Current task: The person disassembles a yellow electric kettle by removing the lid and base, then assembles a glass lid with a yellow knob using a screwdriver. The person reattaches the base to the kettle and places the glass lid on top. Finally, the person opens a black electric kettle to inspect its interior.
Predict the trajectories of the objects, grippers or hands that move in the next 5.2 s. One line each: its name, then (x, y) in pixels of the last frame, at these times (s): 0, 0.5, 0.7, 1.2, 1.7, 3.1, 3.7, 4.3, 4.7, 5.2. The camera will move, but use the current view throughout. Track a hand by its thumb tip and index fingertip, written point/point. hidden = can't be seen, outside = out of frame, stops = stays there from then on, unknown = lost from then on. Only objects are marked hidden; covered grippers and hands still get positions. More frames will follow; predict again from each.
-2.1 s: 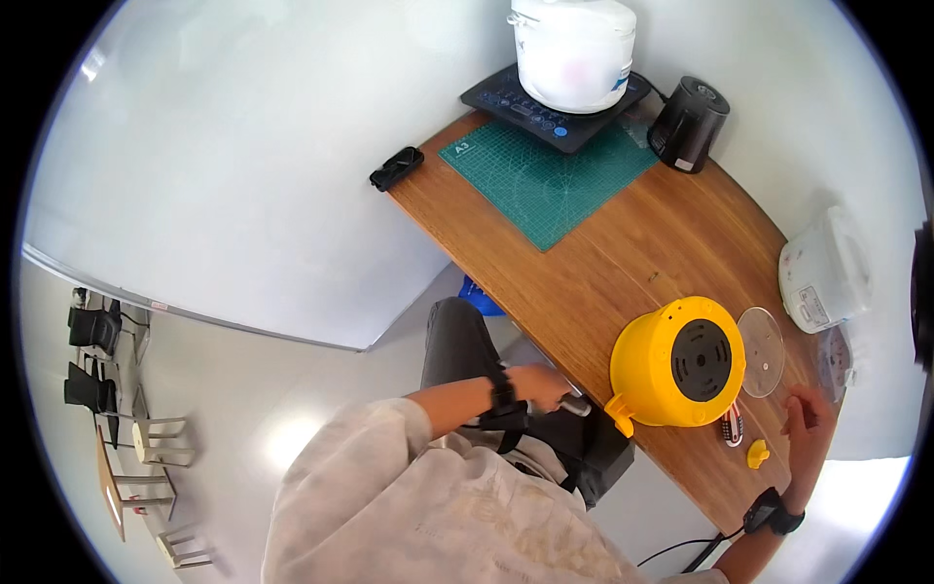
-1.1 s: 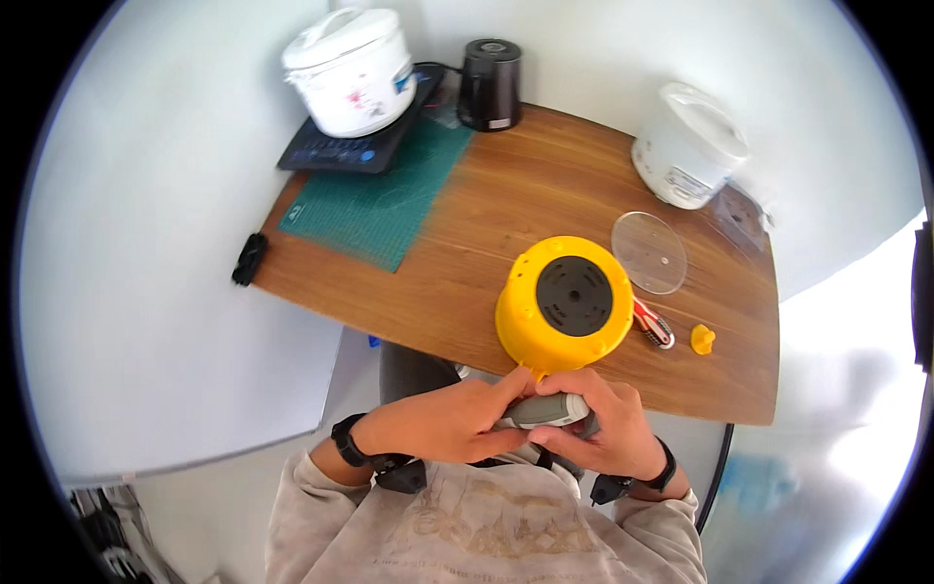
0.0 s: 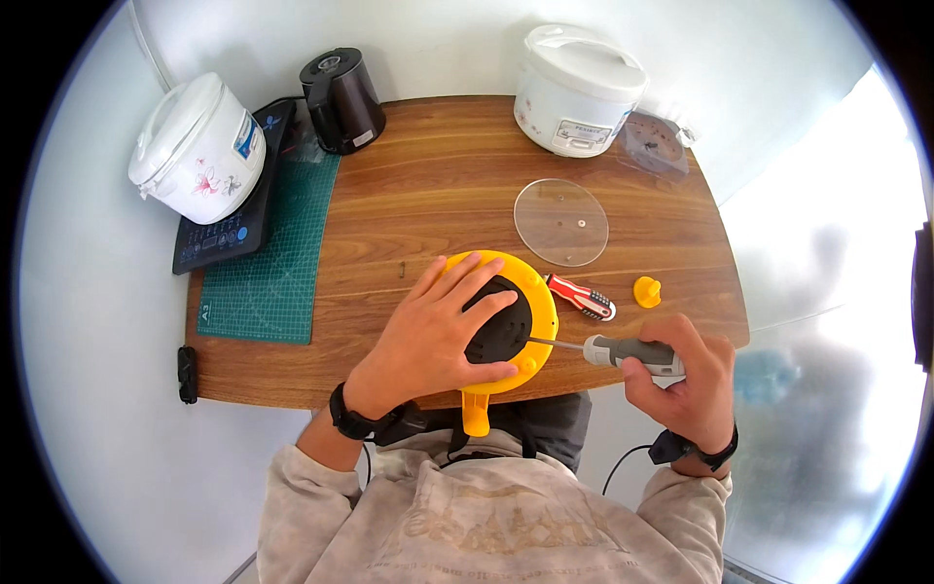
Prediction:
yellow electric kettle body: (489, 321) (489, 321) (489, 321) (489, 321) (489, 321) (489, 321) (480, 325) (478, 304) (472, 255) (458, 199)
round black base plate: (489, 320) (490, 321) (484, 320) (483, 318) (377, 241) (364, 234) stops
gray-handled screwdriver: (598, 350) (608, 358) (603, 358) (600, 356) (644, 314) (636, 299) (563, 340) (559, 326) (545, 271) (523, 209)
left hand: (514, 369)/(509, 298) (514, 367)/(525, 308) (509, 369)/(523, 311) (512, 367)/(518, 309) (401, 277)/(399, 213) (385, 230)/(360, 200) (400, 317)/(413, 291) (432, 309)/(422, 268) (423, 231)/(407, 225) (413, 169)/(407, 175)
right hand: (626, 365)/(646, 342) (617, 370)/(626, 353) (607, 374)/(617, 355) (605, 371)/(614, 349) (643, 331)/(656, 303) (634, 306)/(627, 304) (532, 380)/(551, 289) (522, 363)/(546, 275) (516, 299)/(542, 231) (499, 224)/(524, 185)

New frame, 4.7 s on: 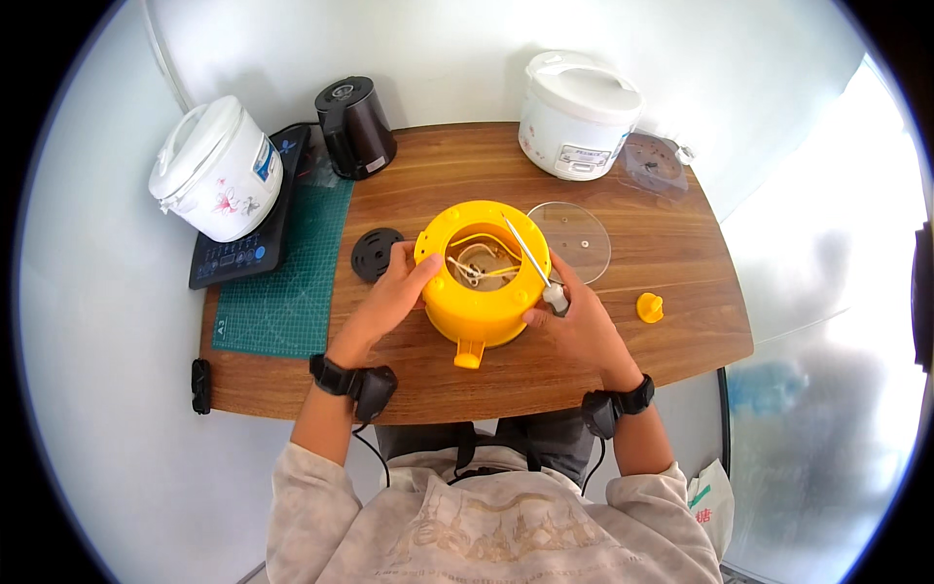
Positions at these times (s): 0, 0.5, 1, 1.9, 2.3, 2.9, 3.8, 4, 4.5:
yellow electric kettle body: (482, 274) (468, 222) (463, 196) stops
gray-handled screwdriver: (550, 289) (529, 231) (521, 205) (669, 277) (665, 281) (674, 278) stops
round glass lid: (566, 242) (566, 242) (566, 242) (566, 242) (565, 243) (567, 239) (535, 290) (501, 309) (476, 330)
left hand: (435, 251)/(420, 247) (426, 193)/(419, 199) (418, 170)/(420, 180) (527, 284)/(544, 270) (532, 275)/(554, 267) (534, 275)/(555, 260) (447, 292)/(445, 283) (425, 300)/(442, 302) (445, 327)/(451, 322)
right hand: (523, 316)/(547, 252) (507, 245)/(530, 208) (506, 219)/(518, 193) (670, 289)/(675, 274) (668, 290)/(677, 274) (623, 270)/(627, 260) (588, 301)/(594, 262) (556, 317)/(558, 280) (527, 334)/(530, 305)

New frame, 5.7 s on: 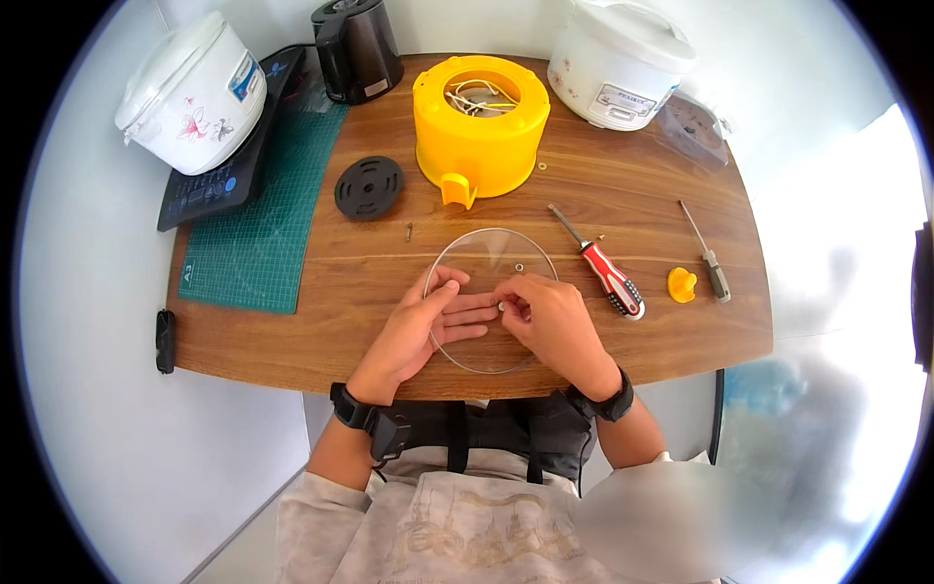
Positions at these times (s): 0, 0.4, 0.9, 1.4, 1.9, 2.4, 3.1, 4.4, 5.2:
round glass lid: (492, 299) (492, 301) (491, 301) (489, 302) (488, 306) (494, 319) (495, 323) (536, 370) (457, 333)
left hand: (450, 278)/(464, 281) (453, 279)/(466, 281) (455, 284)/(467, 281) (454, 287)/(465, 279) (465, 297)/(466, 283) (473, 324)/(466, 300) (463, 338)/(454, 317) (486, 392)/(498, 363) (414, 320)/(422, 310)
right hand: (508, 306)/(504, 296) (503, 304)/(504, 301) (497, 301)/(502, 291) (498, 300)/(503, 297) (496, 300)/(503, 295) (500, 316)/(517, 291) (497, 330)/(573, 209) (510, 345)/(580, 294) (612, 282)/(617, 269)

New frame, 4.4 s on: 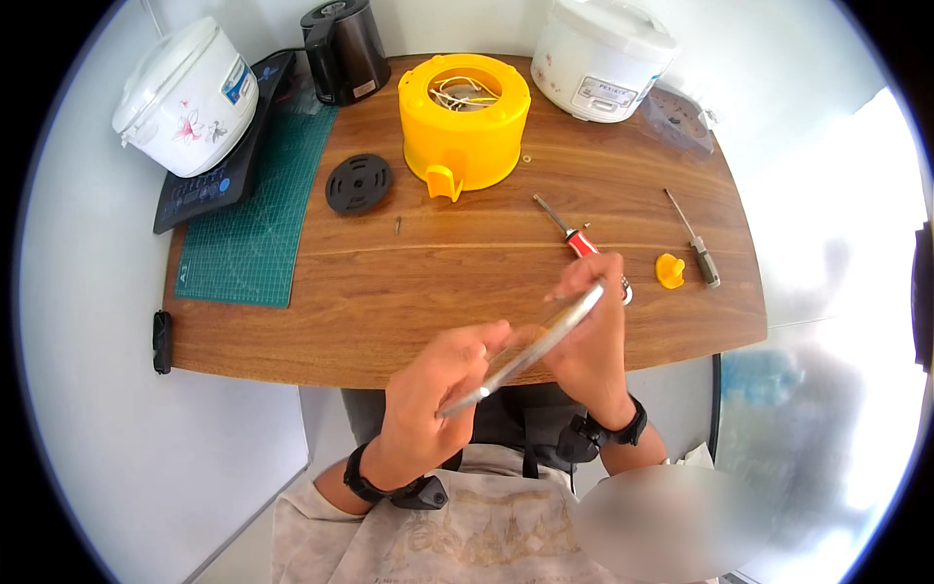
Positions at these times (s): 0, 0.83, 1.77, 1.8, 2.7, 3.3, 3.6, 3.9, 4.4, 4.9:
round glass lid: (522, 352) (446, 321) (449, 328) (449, 329) (451, 333) (478, 328) stops
yellow lid knob: (670, 270) (670, 270) (670, 271) (669, 270) (576, 292) (478, 330) stops
left hand: (475, 376)/(484, 344) (404, 310)/(413, 301) (406, 313)/(416, 307) (406, 314)/(416, 307) (399, 320)/(407, 307) (423, 322)/(432, 310) stops
right hand: (498, 330)/(565, 279) (599, 269)/(604, 255) (674, 272)/(684, 263) (674, 272)/(683, 262) (599, 292)/(596, 272) (499, 332)/(488, 307) stops

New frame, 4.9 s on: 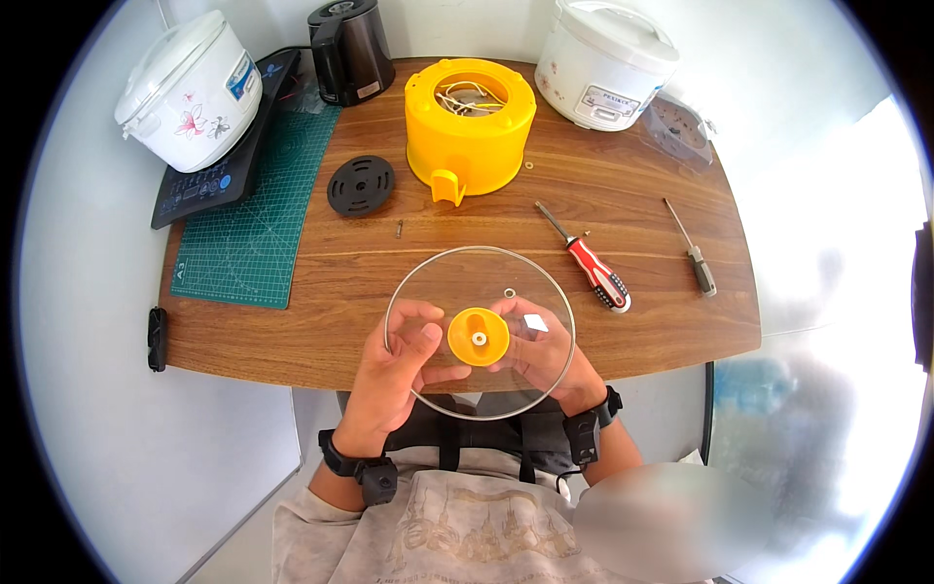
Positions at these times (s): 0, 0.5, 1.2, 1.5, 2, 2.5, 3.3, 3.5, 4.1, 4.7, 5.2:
round glass lid: (479, 333) (480, 332) (456, 314) (462, 311) stops
yellow lid knob: (477, 336) (480, 335) (454, 316) (462, 312) stops
small metal screw: (585, 232) (585, 232) (585, 232) (585, 232) (541, 275) (484, 329) (460, 321) stops
left hand: (432, 326)/(438, 313) (436, 329)/(438, 315) (413, 311)/(413, 298) (423, 305)/(425, 294) (427, 307)/(428, 297) (432, 309)/(430, 296) stops
right hand: (494, 333)/(484, 318) (497, 335)/(486, 317) (557, 309)/(550, 293) (613, 232)/(612, 222) (595, 233)/(594, 229) (495, 335)/(494, 323) (471, 323)/(472, 319) (470, 323)/(471, 321) (474, 322)/(479, 312) (477, 330)/(472, 319) (472, 330)/(481, 323)

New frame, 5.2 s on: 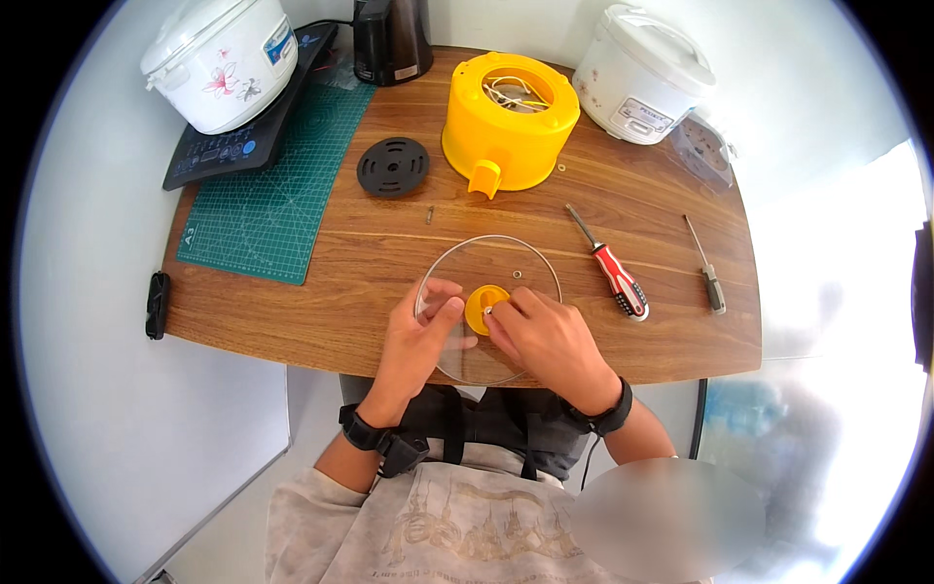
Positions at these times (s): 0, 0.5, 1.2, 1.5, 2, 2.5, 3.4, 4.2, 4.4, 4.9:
red-handled screwdriver: (610, 267) (610, 267) (610, 267) (613, 269) (609, 343) (585, 333) (551, 335) (558, 337) (559, 336) (542, 333)
right hand: (495, 324)/(505, 318) (494, 329)/(500, 321) (621, 293)/(636, 272) (630, 297)/(640, 276) (619, 367)/(676, 321) (590, 358)/(643, 313) (540, 363)/(559, 338) (578, 359)/(616, 318) (571, 346)/(616, 315) (575, 368)/(571, 311)

